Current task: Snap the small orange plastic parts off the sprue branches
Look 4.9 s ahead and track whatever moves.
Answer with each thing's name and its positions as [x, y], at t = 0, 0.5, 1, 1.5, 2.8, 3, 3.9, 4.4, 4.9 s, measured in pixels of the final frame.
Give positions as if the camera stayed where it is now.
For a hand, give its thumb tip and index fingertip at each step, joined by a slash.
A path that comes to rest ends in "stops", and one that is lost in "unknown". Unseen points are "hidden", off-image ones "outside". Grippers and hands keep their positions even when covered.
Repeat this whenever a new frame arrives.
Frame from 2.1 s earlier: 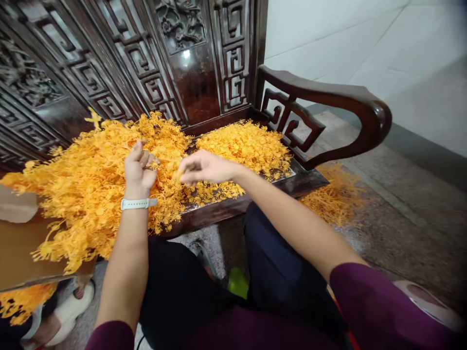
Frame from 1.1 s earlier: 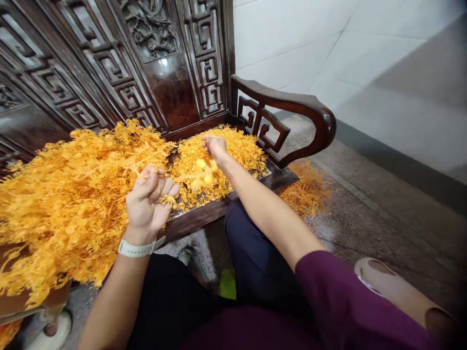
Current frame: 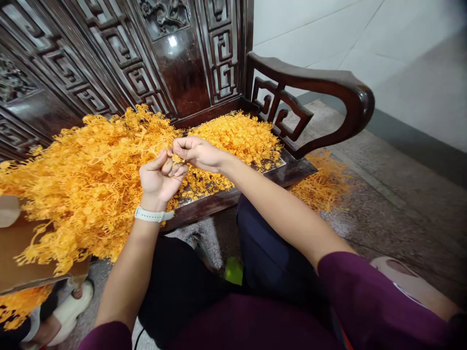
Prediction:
orange plastic sprue branch: [166, 156] [149, 151] [150, 121] [206, 109] [193, 126] [163, 123] [184, 127] [162, 130] [179, 136]
left hand: [163, 149]/[166, 154] [142, 137]/[148, 143] [146, 108]/[158, 115] [214, 131]/[210, 138] [186, 146]/[183, 159] [177, 145]/[168, 166] [189, 148]/[184, 165] [186, 146]/[186, 159] [196, 146]/[193, 158]
right hand: [167, 151]/[183, 153] [204, 114]/[208, 116] [193, 132]/[207, 136] [214, 106]/[220, 117] [200, 115]/[207, 117] [217, 118]/[224, 124] [190, 124]/[196, 128] [217, 121]/[224, 120] [198, 126]/[206, 137]

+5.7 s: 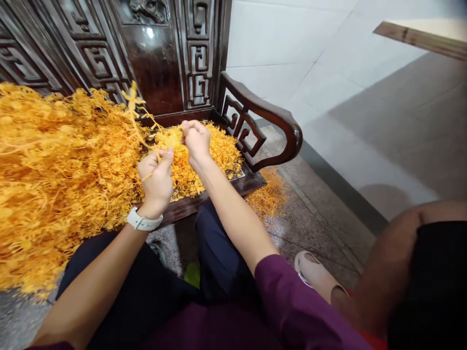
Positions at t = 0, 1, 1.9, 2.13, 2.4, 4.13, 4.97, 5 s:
orange plastic sprue branch: [146, 131] hidden [192, 134] [291, 159] outside hidden hidden hidden
orange plastic sprue branch: hidden hidden hidden hidden hidden [36, 104] [77, 89] [79, 88]
right hand: [188, 120]/[188, 127] [146, 149]/[164, 163] [204, 157]/[202, 148] [303, 169]/[286, 173] [373, 190]/[348, 179] [63, 99]/[65, 102] unknown

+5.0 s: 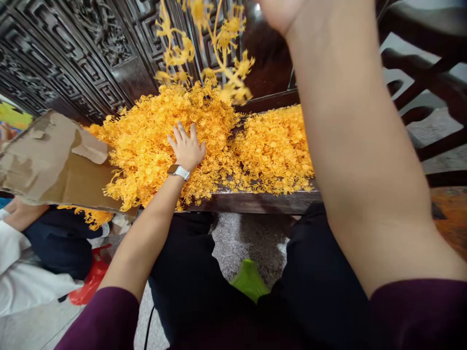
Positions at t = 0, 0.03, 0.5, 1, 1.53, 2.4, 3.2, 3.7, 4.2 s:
orange plastic sprue branch: [209, 71] [211, 70] [234, 54] [230, 142] [255, 162] [255, 178] [277, 166] [262, 178] [250, 163]

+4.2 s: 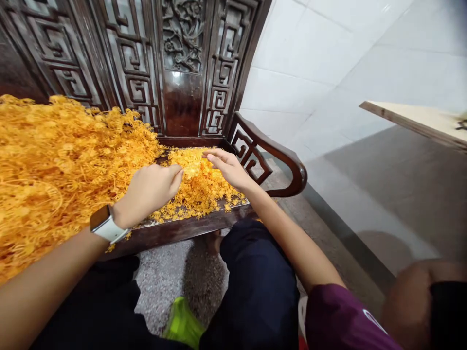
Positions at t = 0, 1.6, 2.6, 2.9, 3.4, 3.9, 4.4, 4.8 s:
orange plastic sprue branch: [171, 194] hidden [181, 221] [179, 218] [184, 220] [193, 211] [191, 223] [177, 239]
right hand: [205, 155]/[201, 154] [227, 152]/[222, 153] [189, 196]/[195, 189] [192, 193]/[197, 185] [188, 178]/[198, 181] [190, 169]/[200, 174] [192, 169]/[197, 171] [228, 155]/[231, 160]

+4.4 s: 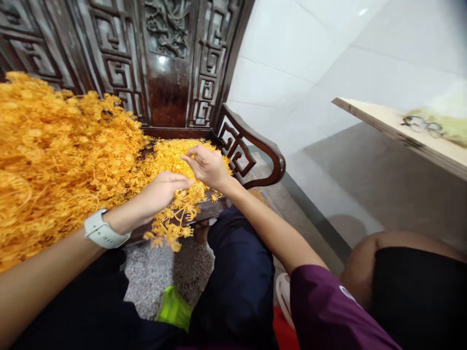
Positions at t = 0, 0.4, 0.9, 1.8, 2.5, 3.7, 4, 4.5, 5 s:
orange plastic sprue branch: [177, 212] [163, 227] [160, 206] [157, 201] [153, 201] [159, 190] [166, 197] [158, 190] [161, 190]
left hand: [195, 183]/[177, 193] [188, 194]/[165, 206] [178, 178]/[169, 187] [173, 168]/[160, 186] [167, 159]/[153, 192] [161, 143]/[166, 161] [176, 153]/[171, 167] [164, 151]/[161, 162] [173, 163]/[169, 176]
right hand: [179, 160]/[184, 162] [215, 148]/[217, 153] [196, 151]/[196, 151] [176, 170]/[181, 177] [213, 133]/[218, 148] [171, 167]/[177, 163] [179, 161]/[184, 159] [172, 178]/[179, 174] [176, 166]/[183, 168]

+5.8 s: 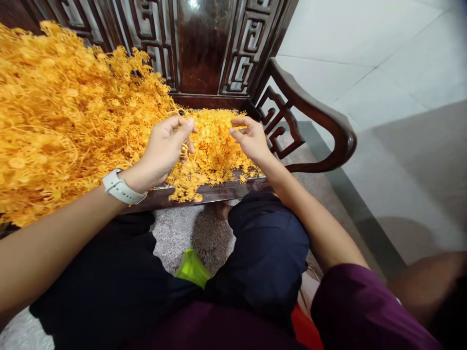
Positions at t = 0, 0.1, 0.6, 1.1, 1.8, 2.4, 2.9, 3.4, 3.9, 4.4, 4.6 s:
orange plastic sprue branch: [184, 167] [188, 168] [187, 154] [183, 154] [127, 101] [184, 139] [189, 133] [138, 112] [171, 125] [189, 137] [199, 123]
left hand: [195, 118]/[191, 132] [202, 125]/[198, 137] [200, 121]/[192, 134] [205, 119]/[189, 131] [118, 68]/[122, 77] [201, 115]/[186, 111] [212, 126]/[204, 124] [157, 92]/[144, 96] [181, 100]/[176, 113] [200, 99]/[196, 109] [221, 143]/[202, 115]
right hand: [225, 127]/[228, 124] [215, 126]/[215, 138] [197, 135]/[201, 153] [197, 164]/[206, 159] [224, 255]/[224, 248] [207, 132]/[206, 134] [206, 152]/[213, 150] [211, 204]/[204, 191] [185, 161]/[185, 143] [204, 139]/[209, 140] [223, 125]/[222, 128]

